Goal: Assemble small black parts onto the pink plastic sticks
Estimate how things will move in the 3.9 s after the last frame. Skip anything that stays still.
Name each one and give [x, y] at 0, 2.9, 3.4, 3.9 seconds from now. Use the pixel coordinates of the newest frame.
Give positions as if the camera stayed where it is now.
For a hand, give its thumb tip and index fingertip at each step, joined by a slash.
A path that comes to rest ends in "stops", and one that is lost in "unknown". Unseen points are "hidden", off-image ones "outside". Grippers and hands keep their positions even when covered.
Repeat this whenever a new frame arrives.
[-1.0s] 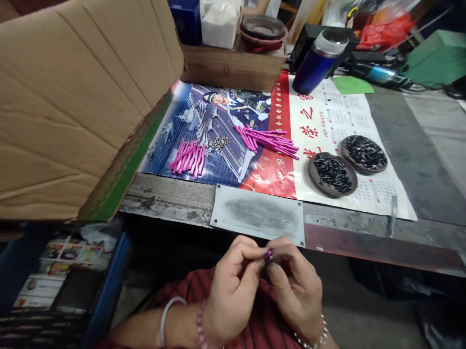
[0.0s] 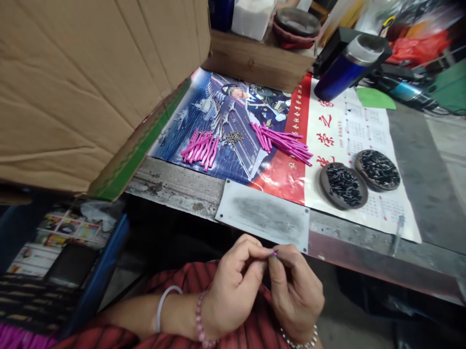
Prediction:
pink plastic stick: [275, 254] [210, 266] [220, 270] [236, 274]
left hand: [264, 258]/[274, 263] [212, 275]/[210, 263] [222, 281]/[218, 269] [241, 284]/[233, 273]

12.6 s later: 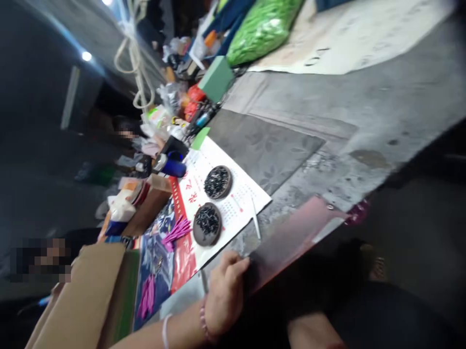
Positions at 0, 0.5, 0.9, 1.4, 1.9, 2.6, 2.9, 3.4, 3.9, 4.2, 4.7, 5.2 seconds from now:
pink plastic stick: hidden hidden [169, 261] [116, 333] outside outside outside outside outside outside outside outside

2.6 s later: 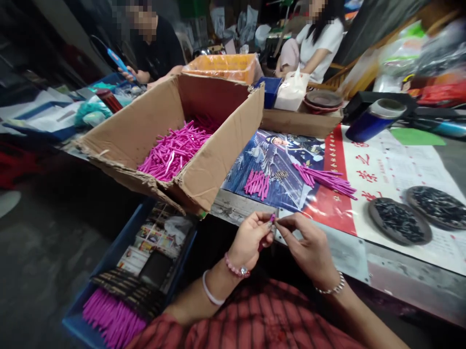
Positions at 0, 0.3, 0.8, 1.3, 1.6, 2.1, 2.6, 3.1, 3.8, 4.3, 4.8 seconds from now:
pink plastic stick: [272, 220] [268, 224] [283, 252] [288, 247] [287, 240] [297, 237] [302, 244] [296, 236] [303, 242] [302, 236] [299, 235]
left hand: [279, 221]/[272, 219] [275, 228]/[269, 223] [289, 258]/[285, 248] [293, 250]/[287, 247] [290, 242]/[286, 242] [296, 242]/[296, 242] [298, 250]/[302, 251] [290, 240]/[296, 240] [298, 247]/[303, 248] [296, 243]/[303, 244] [292, 242]/[301, 238]
right hand: [279, 224]/[278, 227] [279, 226]/[276, 229] [301, 258]/[294, 256] [301, 253]/[300, 255] [299, 243]/[297, 245] [303, 242]/[301, 241] [306, 249]/[304, 245] [297, 237]/[298, 243] [302, 244]/[309, 250] [303, 236]/[301, 238] [302, 238]/[301, 237]

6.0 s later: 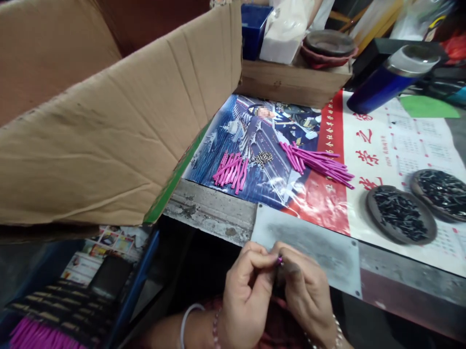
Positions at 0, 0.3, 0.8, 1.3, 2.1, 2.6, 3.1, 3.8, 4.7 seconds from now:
pink plastic stick: [280, 260] [280, 261] [282, 261] [275, 259] [278, 261] [279, 263] [292, 259] [310, 253] hidden
left hand: [272, 267]/[280, 271] [270, 268]/[282, 268] [270, 266]/[283, 272] [268, 264]/[271, 278] [273, 277]/[278, 283] [266, 263]/[283, 267] [315, 263]/[325, 271] [310, 258]/[305, 255] [277, 271]/[284, 273]
right hand: [288, 260]/[283, 287] [275, 261]/[271, 279] [281, 265]/[280, 271] [277, 264]/[270, 271] [283, 265]/[282, 291] [371, 262]/[395, 254] [376, 312]/[364, 313] [311, 258]/[309, 259] [293, 257]/[287, 281]

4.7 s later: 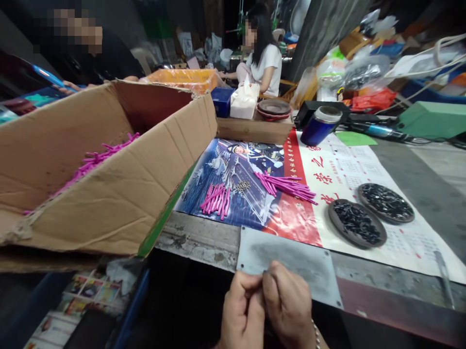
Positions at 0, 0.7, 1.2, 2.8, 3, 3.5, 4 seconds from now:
pink plastic stick: hidden [263, 280] [262, 288] [282, 294] [285, 289] [291, 270] [282, 264]
left hand: [258, 285]/[266, 289] [260, 285]/[262, 291] [265, 290]/[262, 295] [280, 296]/[287, 293] [283, 289]/[291, 296] [290, 266]/[294, 274] [289, 270]/[293, 260]
right hand: [268, 269]/[267, 294] [270, 267]/[262, 269] [269, 274]/[270, 289] [336, 289]/[331, 296] [340, 283]/[334, 284] [337, 280]/[333, 283] [332, 285]/[328, 282]

